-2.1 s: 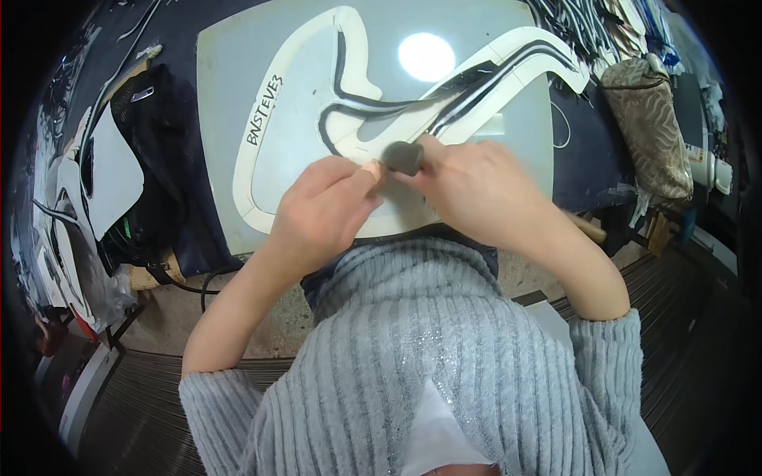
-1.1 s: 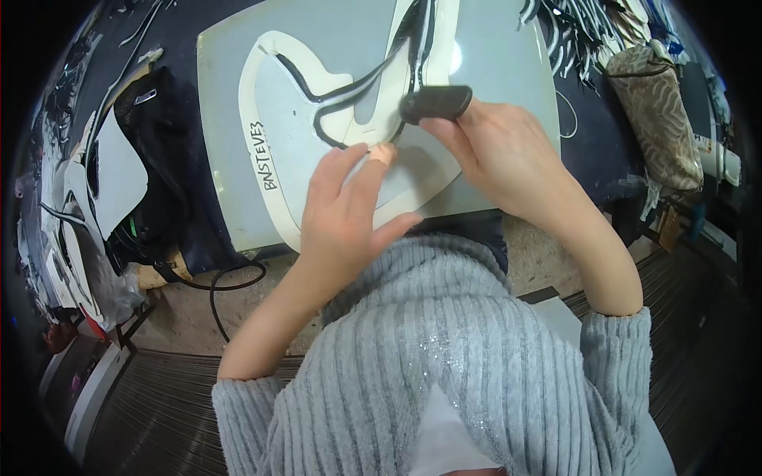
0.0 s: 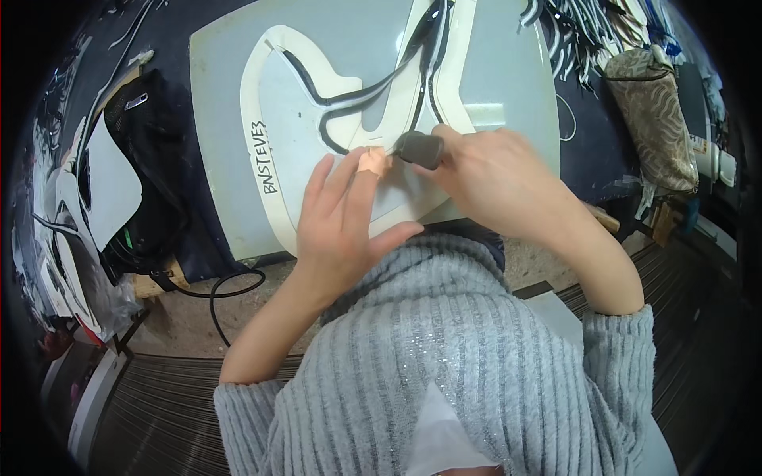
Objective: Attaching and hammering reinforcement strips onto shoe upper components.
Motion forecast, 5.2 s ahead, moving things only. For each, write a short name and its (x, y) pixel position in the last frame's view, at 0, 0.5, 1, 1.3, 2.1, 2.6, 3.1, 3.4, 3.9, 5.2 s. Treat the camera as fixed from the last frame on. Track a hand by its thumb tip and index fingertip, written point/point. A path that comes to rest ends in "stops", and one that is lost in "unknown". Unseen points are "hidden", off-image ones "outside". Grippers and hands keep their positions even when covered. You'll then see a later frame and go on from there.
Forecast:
metal hammer with wooden handle: (419, 149) (416, 155) (445, 169) (499, 152) (465, 97) (362, 113) (389, 146) (399, 149) (420, 109) (390, 89)
cream-edged shoe upper marked BNSTEVE3: (391, 181) (356, 188) (359, 207) (321, 257) (340, 204) (359, 195) (364, 201) (371, 203) (376, 184) (376, 187)
black and grey reinforcement strip: (354, 104) (354, 106) (361, 132) (281, 189) (284, 157) (294, 153) (299, 155) (308, 149) (313, 137) (303, 129)
left hand: (413, 228)/(376, 156) (306, 74)/(267, 0) (272, 70)/(272, 66) (151, 172)/(168, 142) (214, 190)/(156, 180) (351, 199)/(327, 161) (349, 199)/(329, 168) (352, 200)/(335, 166) (356, 179)/(337, 137) (346, 154)/(350, 126)
right hand: (417, 167)/(447, 161) (418, 174)/(441, 163) (442, 181)/(453, 172) (467, 174)/(478, 161) (448, 123)/(445, 118) (353, 142)/(387, 124) (385, 164)/(401, 147) (403, 162)/(426, 143) (397, 134)/(412, 135) (383, 118)/(409, 123)

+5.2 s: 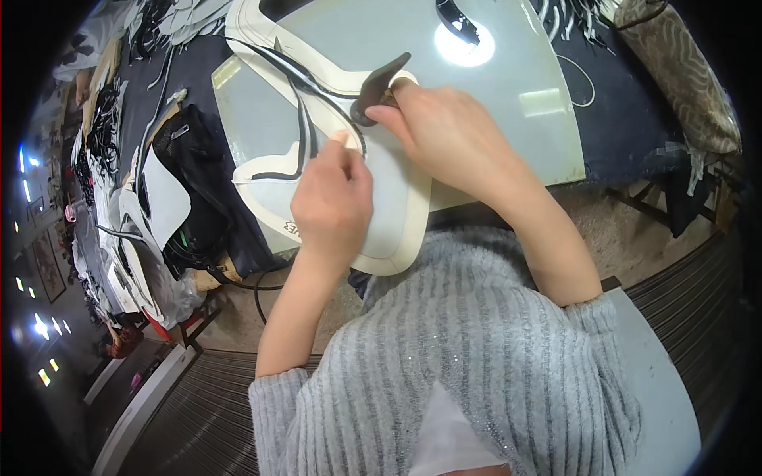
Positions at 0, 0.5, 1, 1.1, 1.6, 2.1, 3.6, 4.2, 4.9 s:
metal hammer with wooden handle: (379, 88) (385, 87) (364, 119) (382, 145) (393, 151) (402, 134) (440, 149) (465, 116) (462, 115)
cream-edged shoe upper marked BNSTEVE3: (383, 178) (383, 181) (408, 191) (413, 190) (415, 191) (413, 190) (399, 181) (411, 170) (408, 175)
black and grey reinforcement strip: (310, 137) (309, 124) (316, 147) (320, 146) (321, 151) (324, 151) (330, 137) (310, 134) (337, 123)
left hand: (355, 152)/(346, 128) (363, 177)/(326, 144) (374, 181)/(347, 161) (377, 180)/(348, 160) (376, 182)/(347, 159) (377, 193)/(349, 163) (352, 195)/(297, 160) (210, 253)/(291, 158) (388, 188)/(358, 153)
right hand: (374, 115)/(408, 115) (377, 115)/(408, 114) (369, 144)/(403, 127) (381, 160)/(413, 140) (398, 166)/(426, 146) (402, 159)/(418, 139) (438, 166)/(464, 152) (449, 135)/(462, 134) (448, 134)/(458, 133)

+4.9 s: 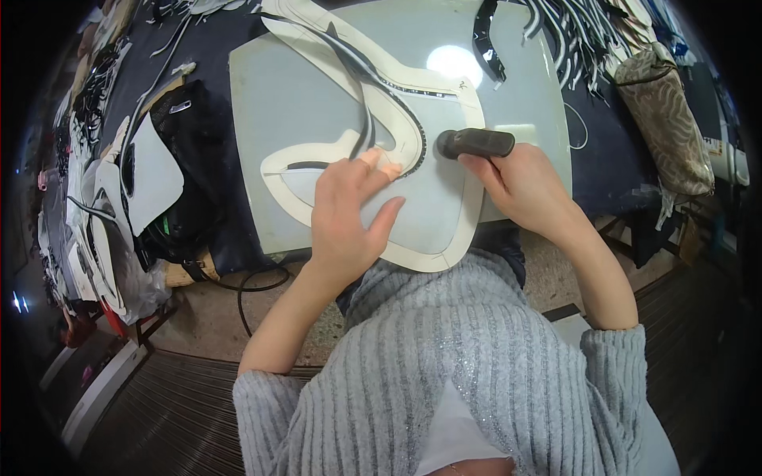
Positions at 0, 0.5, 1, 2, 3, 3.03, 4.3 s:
metal hammer with wooden handle: (476, 143) (424, 160) (429, 160) (485, 143) (482, 154) (483, 156) (504, 150)
cream-edged shoe upper marked BNSTEVE3: (417, 190) (420, 201) (419, 204) (436, 174) (463, 179) stops
black and grey reinforcement strip: (369, 129) (365, 139) (370, 139) (410, 126) (415, 116) (415, 115) (431, 134)
left hand: (395, 201)/(377, 162) (398, 200)/(393, 181) (399, 199)/(392, 177) (409, 220)/(391, 151) (442, 197)/(441, 168) (442, 197)/(440, 168) (415, 193)/(399, 128)
right hand: (464, 158)/(468, 158) (425, 174)/(453, 164) (427, 186)/(455, 178) (476, 158)/(493, 152) (478, 167)/(499, 162) (480, 169)/(497, 163) (486, 170)/(506, 168)

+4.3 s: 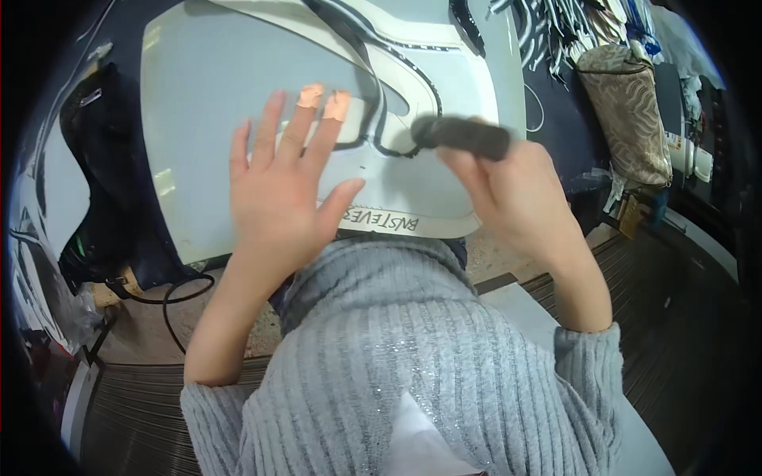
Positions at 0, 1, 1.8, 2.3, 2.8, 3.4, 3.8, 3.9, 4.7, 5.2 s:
metal hammer with wooden handle: (464, 136) (487, 143) (494, 130) (501, 125) (501, 124) (497, 125) (501, 124) (495, 124) (494, 126) (512, 132)
cream-edged shoe upper marked BNSTEVE3: (411, 170) (453, 168) (448, 163) (463, 182) (463, 182) (463, 182) (463, 182) (463, 182) (442, 153) (443, 157)
black and grey reinforcement strip: (379, 113) (391, 97) (417, 84) (438, 85) (438, 85) (438, 85) (438, 85) (438, 85) (421, 63) (420, 76)
left hand: (355, 181)/(341, 105) (408, 168)/(445, 134) (404, 151)/(439, 93) (427, 152)/(476, 111) (425, 157)/(475, 113) (410, 137)/(448, 86) (432, 146)/(484, 89) (423, 138)/(466, 72) (409, 143)/(428, 69) (399, 160)/(423, 104)
right hand: (442, 157)/(464, 156) (466, 148)/(461, 141) (478, 139)/(470, 141) (477, 133)/(472, 149) (479, 131)/(473, 148) (481, 131)/(469, 146) (480, 131)/(469, 146) (478, 131)/(469, 146) (478, 132)/(465, 146) (492, 141)/(480, 144)

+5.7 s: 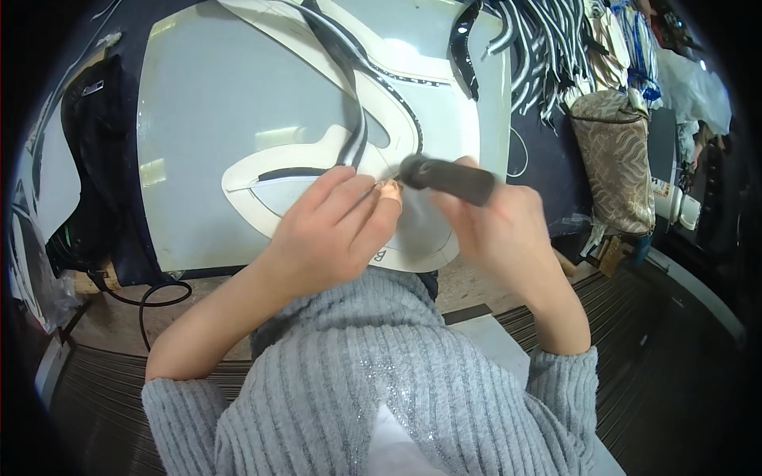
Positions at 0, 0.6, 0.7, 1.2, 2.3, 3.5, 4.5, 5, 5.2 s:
metal hammer with wooden handle: (450, 178) (465, 179) (434, 190) (429, 195) (425, 202) (487, 181) (474, 97) (469, 123) (428, 164)
cream-edged shoe upper marked BNSTEVE3: (412, 202) (409, 199) (399, 209) (408, 219) (389, 213) (397, 207) (423, 178) (423, 178) (443, 140)
black and grey reinforcement strip: (356, 137) (356, 138) (362, 136) (360, 141) (360, 134) (357, 144) (277, 127) (290, 135) (284, 140)
left hand: (377, 214)/(388, 191) (372, 212)/(381, 188) (371, 207)/(379, 179) (371, 220)/(382, 202) (358, 202)/(371, 176) (334, 191)/(365, 109) (364, 190)/(390, 143) (365, 195)/(394, 172) (377, 207)/(395, 192)
right hand: (433, 195)/(454, 185) (444, 205)/(461, 191) (437, 204)/(445, 191) (427, 205)/(445, 192) (422, 222)/(438, 212) (454, 192)/(452, 191) (448, 109)/(456, 113) (447, 136)/(454, 143) (420, 184)/(448, 184)

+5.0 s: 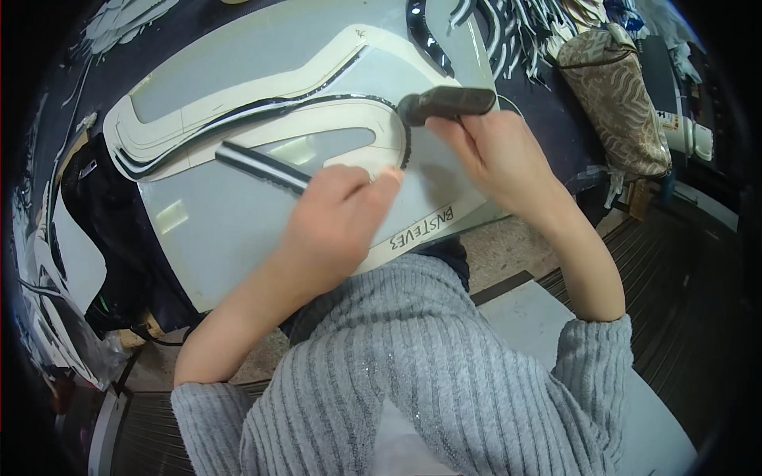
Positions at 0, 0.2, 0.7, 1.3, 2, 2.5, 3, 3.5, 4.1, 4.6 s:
metal hammer with wooden handle: (448, 104) (418, 155) (423, 182) (410, 186) (424, 166) (398, 186) (428, 167) (395, 186) (397, 194) (430, 175)
cream-edged shoe upper marked BNSTEVE3: (419, 169) (428, 126) (429, 141) (428, 142) (391, 203) (375, 213) (378, 202) (372, 216) (367, 218) (390, 199)
black and grey reinforcement strip: (272, 170) (267, 177) (266, 179) (254, 202) (233, 182) (230, 172) (225, 164) (237, 148) (241, 137) (336, 147)
left hand: (366, 200)/(385, 172) (379, 210)/(391, 191) (381, 210)/(389, 191) (372, 224)/(384, 209) (344, 210)/(362, 192) (333, 200)/(355, 181) (331, 191)/(349, 170) (337, 174)/(356, 141) (337, 168)/(360, 129) (310, 197)/(291, 146)
right hand: (428, 123)/(440, 126) (415, 177)/(444, 169) (423, 195)/(449, 187) (417, 194)/(435, 184) (410, 192)/(430, 184) (401, 208)/(430, 201) (410, 190)/(431, 183) (399, 207)/(424, 198) (400, 208)/(416, 198) (426, 185)/(440, 173)

